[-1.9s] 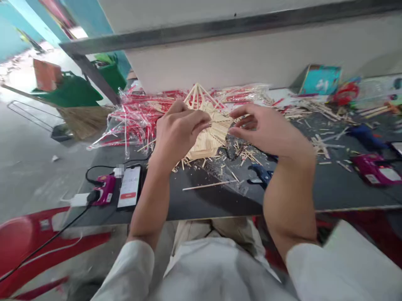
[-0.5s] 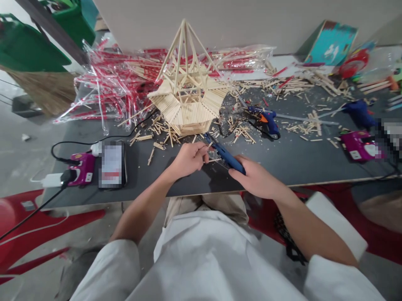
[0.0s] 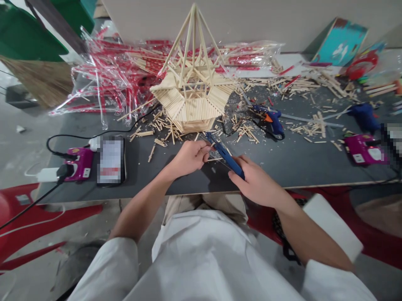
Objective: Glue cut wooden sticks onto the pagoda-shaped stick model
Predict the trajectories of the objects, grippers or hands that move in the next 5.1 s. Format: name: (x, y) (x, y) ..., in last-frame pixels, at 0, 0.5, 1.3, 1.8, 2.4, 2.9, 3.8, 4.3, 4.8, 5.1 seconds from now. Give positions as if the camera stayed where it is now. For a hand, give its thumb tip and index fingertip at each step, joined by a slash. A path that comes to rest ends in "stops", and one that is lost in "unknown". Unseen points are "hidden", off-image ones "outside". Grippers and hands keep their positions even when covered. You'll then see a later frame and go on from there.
blue-handled cutter: (230, 160) (227, 159) (251, 145) (264, 150) (248, 128) stops
short wooden stick: (211, 145) (211, 146) (211, 142) (209, 116) (205, 74) (203, 74) (201, 71) (200, 73) (202, 76) (202, 76)
left hand: (211, 147)/(205, 160) (207, 151)/(209, 157) (211, 143)/(213, 148) (202, 117)/(199, 119) (203, 79)/(197, 75) (202, 73)/(202, 76) (203, 75)/(203, 67) (199, 75)/(200, 72) (195, 74)/(198, 78) (195, 76)/(196, 78)
right hand: (230, 170)/(225, 164) (226, 164)/(227, 167) (251, 156)/(253, 163) (262, 159)/(281, 145) (219, 73)/(209, 47) (202, 78)/(204, 58) (196, 70)/(201, 62) (196, 72)/(201, 63) (201, 85)/(205, 65) (206, 86)/(208, 65)

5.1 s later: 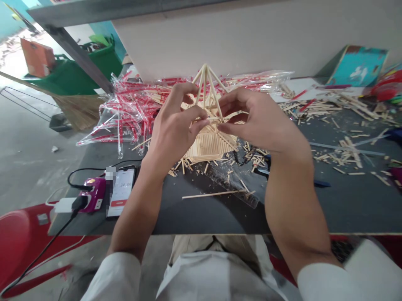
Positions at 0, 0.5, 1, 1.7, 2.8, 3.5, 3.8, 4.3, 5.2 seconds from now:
blue glue gun with orange trigger: (295, 150) (295, 150) (288, 142) (302, 129) (262, 149) stops
short wooden stick: (213, 120) (219, 155) (224, 182) (224, 177) (221, 172) (223, 173) (222, 172) (222, 173) (217, 168)
left hand: (206, 120)/(207, 122) (217, 139)/(217, 140) (222, 181)/(226, 183) (228, 179)/(223, 178) (224, 171)/(217, 172) (227, 173)/(219, 174) (226, 173)/(219, 173) (227, 174)/(220, 174) (223, 170)/(210, 170)
right hand: (216, 128)/(218, 110) (284, 130)/(288, 124) (274, 146)/(291, 148) (280, 141)/(294, 130) (254, 160)/(258, 148) (255, 160)/(258, 147) (256, 161)/(259, 147) stops

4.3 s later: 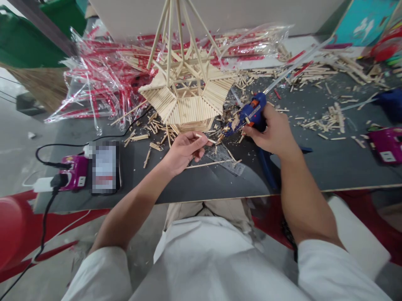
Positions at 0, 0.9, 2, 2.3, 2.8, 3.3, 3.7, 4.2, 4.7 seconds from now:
blue glue gun with orange trigger: (250, 114) (251, 111) (247, 113) (247, 114) (247, 114) (248, 114) (250, 114) (299, 92) (292, 107)
short wooden stick: (207, 139) (201, 135) (210, 146) (211, 146) (211, 146) (211, 146) (212, 147) (213, 147) (206, 143)
left hand: (211, 138)/(205, 142) (207, 136)/(196, 139) (215, 149)/(211, 149) (214, 149)/(211, 148) (215, 149)/(211, 149) (214, 149)/(211, 149) (215, 149)/(212, 149) (215, 151)/(211, 150) (211, 148)/(207, 144)
right hand: (241, 128)/(247, 114) (242, 127)/(249, 114) (243, 129)/(249, 120) (243, 129)/(248, 119) (242, 129)/(250, 123) (243, 129)/(249, 120) (245, 129)/(250, 118) (279, 108)/(291, 108) (291, 115)/(299, 111)

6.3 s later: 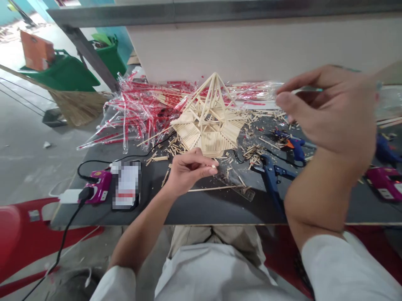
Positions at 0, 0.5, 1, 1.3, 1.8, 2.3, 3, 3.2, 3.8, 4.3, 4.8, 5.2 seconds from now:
short wooden stick: (213, 166) (220, 142) (238, 118) (219, 116) (207, 119) (208, 120) (208, 121) (210, 119) (210, 119) stops
left hand: (217, 172)/(215, 165) (226, 148)/(223, 142) (195, 113)/(186, 104) (193, 119)/(190, 118) (190, 117)/(181, 117) (188, 119)/(183, 117) (195, 115)/(196, 116) (207, 119)/(205, 118) (206, 123)/(207, 120) (205, 120)/(206, 120) (208, 118)/(204, 115) (203, 114)/(196, 116)

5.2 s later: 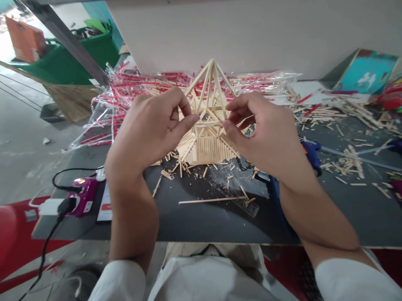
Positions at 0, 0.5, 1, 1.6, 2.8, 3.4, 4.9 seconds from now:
long wooden stick: (212, 200) (212, 200) (212, 200) (209, 205) (199, 143) (189, 147) (215, 129)
left hand: (194, 118)/(186, 120) (189, 117)/(182, 121) (183, 118)/(178, 123) (168, 124)/(162, 126) (189, 100)/(188, 107) (197, 115)/(191, 124) (197, 112)/(194, 116)
right hand: (229, 121)/(223, 109) (238, 126)/(229, 131) (268, 123)/(263, 129) (225, 196)/(218, 195) (197, 142)/(200, 143) (187, 140)/(194, 142) (217, 148)/(218, 148)

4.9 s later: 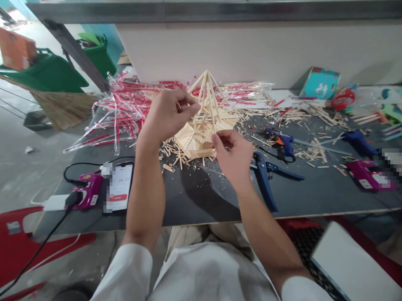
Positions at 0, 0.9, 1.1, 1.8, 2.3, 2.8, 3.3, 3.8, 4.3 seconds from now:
long wooden stick: (212, 119) (220, 114) (220, 115) (220, 114) (220, 114) (220, 114) (226, 114) (249, 137) (244, 155)
left hand: (197, 108)/(194, 111) (221, 104)/(207, 96) (220, 104)/(207, 100) (216, 103)/(210, 107) (220, 100)/(209, 106) (215, 100)/(209, 107) (207, 106)/(206, 107) (207, 110)/(208, 109) (220, 116)/(221, 121)
right hand: (213, 136)/(214, 137) (222, 133)/(220, 136) (222, 132)/(220, 136) (222, 131)/(221, 135) (222, 131)/(220, 135) (222, 131)/(221, 135) (230, 135)/(230, 138) (250, 153)/(251, 154) (249, 154)/(247, 154)

